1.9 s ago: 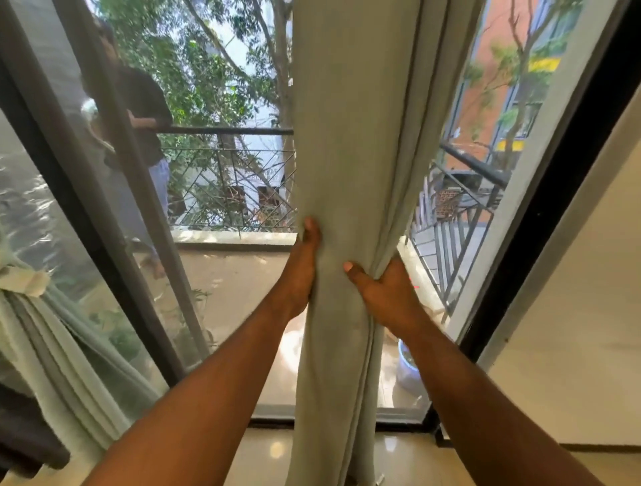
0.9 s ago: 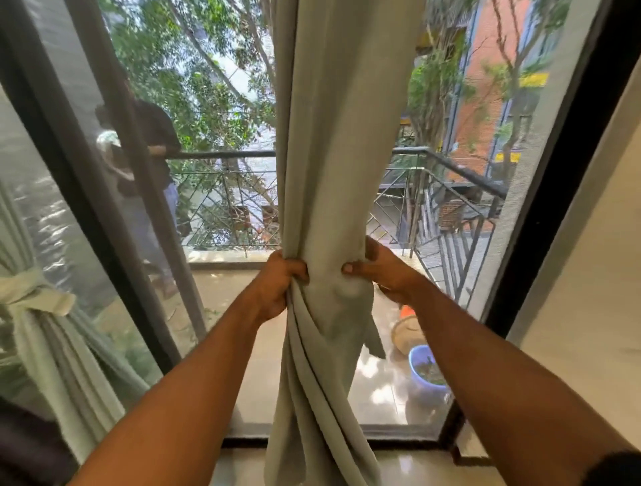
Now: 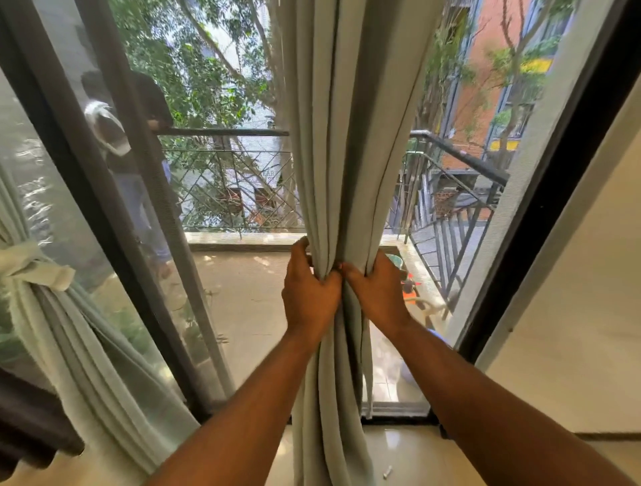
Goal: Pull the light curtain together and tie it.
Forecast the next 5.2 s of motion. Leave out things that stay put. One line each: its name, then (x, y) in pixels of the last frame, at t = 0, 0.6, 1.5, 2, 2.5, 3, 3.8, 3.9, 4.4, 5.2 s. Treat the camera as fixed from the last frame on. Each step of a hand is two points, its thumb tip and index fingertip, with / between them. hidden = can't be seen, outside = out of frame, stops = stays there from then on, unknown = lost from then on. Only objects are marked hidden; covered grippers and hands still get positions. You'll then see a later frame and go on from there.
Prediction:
light grey-green curtain: (339, 246) (358, 255) (322, 242) (334, 240) (349, 239) (357, 238) (327, 244) (324, 242) (349, 268) (359, 239)
fabric curtain tie-back: (367, 351) (388, 354) (396, 299) (316, 293) (329, 265) (354, 278) (355, 290) (353, 289) (397, 309) (327, 266)
left hand: (336, 265)/(315, 238) (361, 271)/(355, 251) (329, 258)/(324, 251) (336, 258)/(334, 258) (330, 281)/(337, 252) (348, 274)/(362, 256) (361, 257)/(373, 240) (349, 257)/(369, 242) (392, 318)/(386, 264) (352, 273)/(338, 265)
right hand: (341, 261)/(352, 248) (363, 283)/(371, 257) (410, 314)/(408, 308) (343, 303)/(329, 279) (359, 280)/(337, 253) (364, 264)/(360, 242) (367, 272)/(339, 267) (365, 275)/(354, 253) (415, 277)/(465, 250) (336, 272)/(331, 259)

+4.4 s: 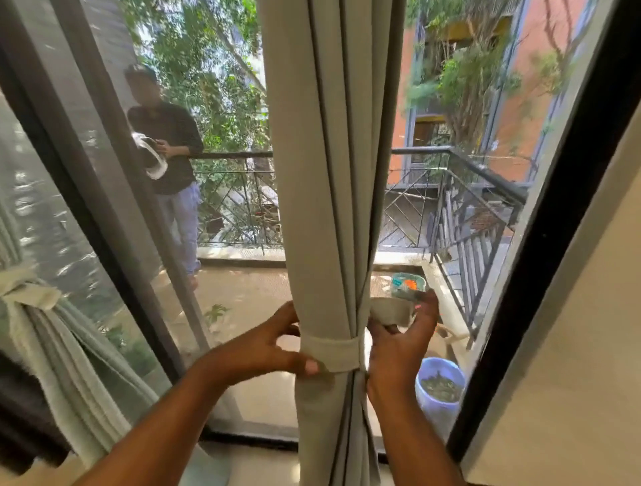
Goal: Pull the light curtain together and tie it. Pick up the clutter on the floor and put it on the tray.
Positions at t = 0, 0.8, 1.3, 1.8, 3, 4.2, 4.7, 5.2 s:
light grey-green curtain: (330, 296) (364, 264) (342, 257) (348, 271) (361, 272) outside stops
fabric curtain tie-back: (335, 353) (264, 301) (236, 281) (243, 306) (264, 297) hidden hidden hidden
left hand: (318, 365)/(323, 302) (289, 310)/(288, 298) (238, 317)/(243, 304) (215, 294)/(207, 283) (240, 320)/(237, 318) outside outside outside
right hand: (368, 315)/(426, 288) (263, 310)/(258, 296) (250, 311)/(242, 282) (248, 318)/(257, 314) (275, 321)/(289, 296) outside outside outside

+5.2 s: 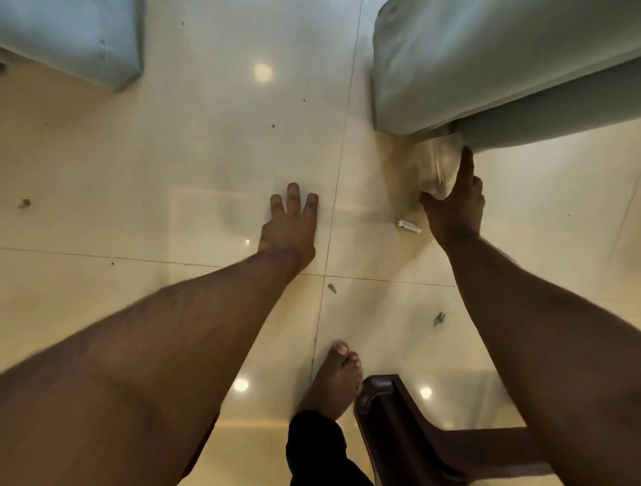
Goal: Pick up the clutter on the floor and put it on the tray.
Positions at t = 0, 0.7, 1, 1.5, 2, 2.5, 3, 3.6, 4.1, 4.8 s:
pale green tied curtain with tag: (70, 40) (70, 40) outside outside outside outside stops
clear plastic container: (439, 165) (67, 144) outside outside outside outside hidden hidden hidden hidden
left hand: (295, 237)/(308, 191) outside outside outside outside outside unknown
right hand: (422, 193)/(469, 149) (92, 181)/(100, 108) outside outside outside outside unknown

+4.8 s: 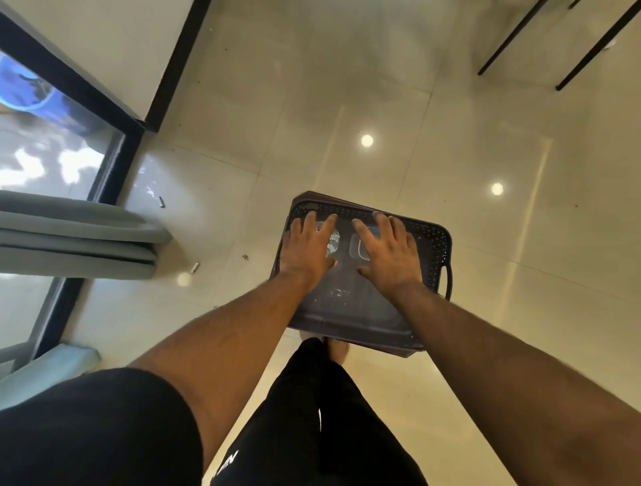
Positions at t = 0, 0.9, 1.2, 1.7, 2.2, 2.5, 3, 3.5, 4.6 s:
small white battery: (195, 268) (195, 268) (195, 268) (195, 268) (183, 247) (170, 239) (124, 254) (253, 304) (317, 297)
small white battery: (162, 201) (162, 201) (162, 201) (162, 201) (166, 209) (195, 234) (162, 247) (315, 305) (325, 296)
left hand: (335, 256)/(329, 211) (27, 315)/(24, 290) (81, 266)/(80, 250) (186, 262)/(182, 258) (180, 247)/(179, 245) (171, 241)/(169, 241) (124, 259)/(122, 256) (254, 312)/(253, 298) (305, 295)/(307, 278)
right hand: (359, 268)/(359, 218) (102, 285)/(91, 264) (124, 220)/(116, 208) (179, 210)/(171, 207) (164, 203)/(163, 202) (190, 232)/(196, 232) (154, 257)/(155, 239) (305, 321)/(313, 295) (324, 315)/(328, 295)

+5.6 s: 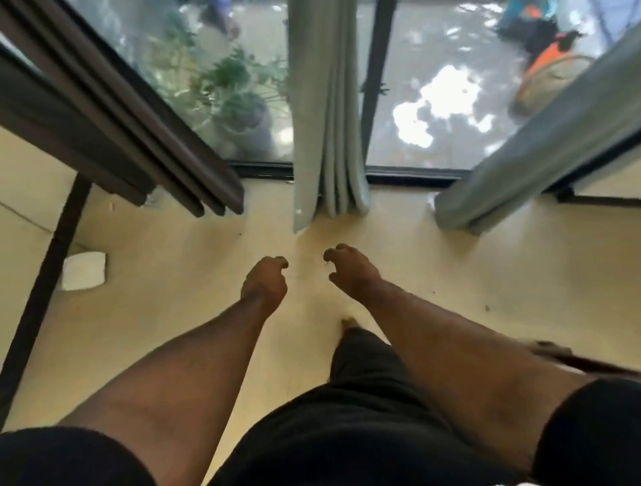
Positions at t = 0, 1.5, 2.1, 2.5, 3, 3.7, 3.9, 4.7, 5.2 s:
small white battery: hidden (235, 189) (245, 201) (252, 210) (253, 222) (429, 424) outside outside outside
small white battery: hidden (287, 178) (281, 198) (277, 213) (275, 229) (444, 459) outside outside outside
left hand: (276, 275)/(285, 263) (237, 191)/(231, 183) (243, 205)/(245, 202) (252, 217)/(253, 211) (255, 236)/(259, 223) (412, 431)/(429, 414) outside/(533, 485) outside outside
right hand: (339, 271)/(326, 257) (288, 191)/(284, 185) (294, 194)/(290, 192) (283, 217)/(278, 214) (277, 240)/(278, 231) (431, 463)/(443, 453) outside outside outside

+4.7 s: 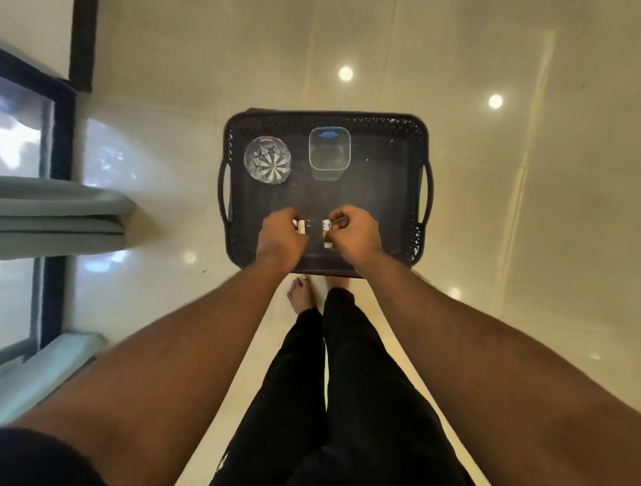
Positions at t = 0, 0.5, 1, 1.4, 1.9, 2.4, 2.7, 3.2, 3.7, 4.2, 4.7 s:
small white battery: (301, 226) (306, 225) (283, 225) (267, 252) hidden hidden hidden hidden hidden hidden hidden
left hand: (305, 238)/(302, 227) (307, 232)/(302, 222) (282, 233)/(280, 221) (230, 326)/(225, 313) outside outside outside outside outside outside outside
right hand: (328, 236)/(329, 221) (322, 237)/(324, 224) (337, 238)/(328, 224) (257, 300)/(250, 294) outside outside outside outside outside outside outside

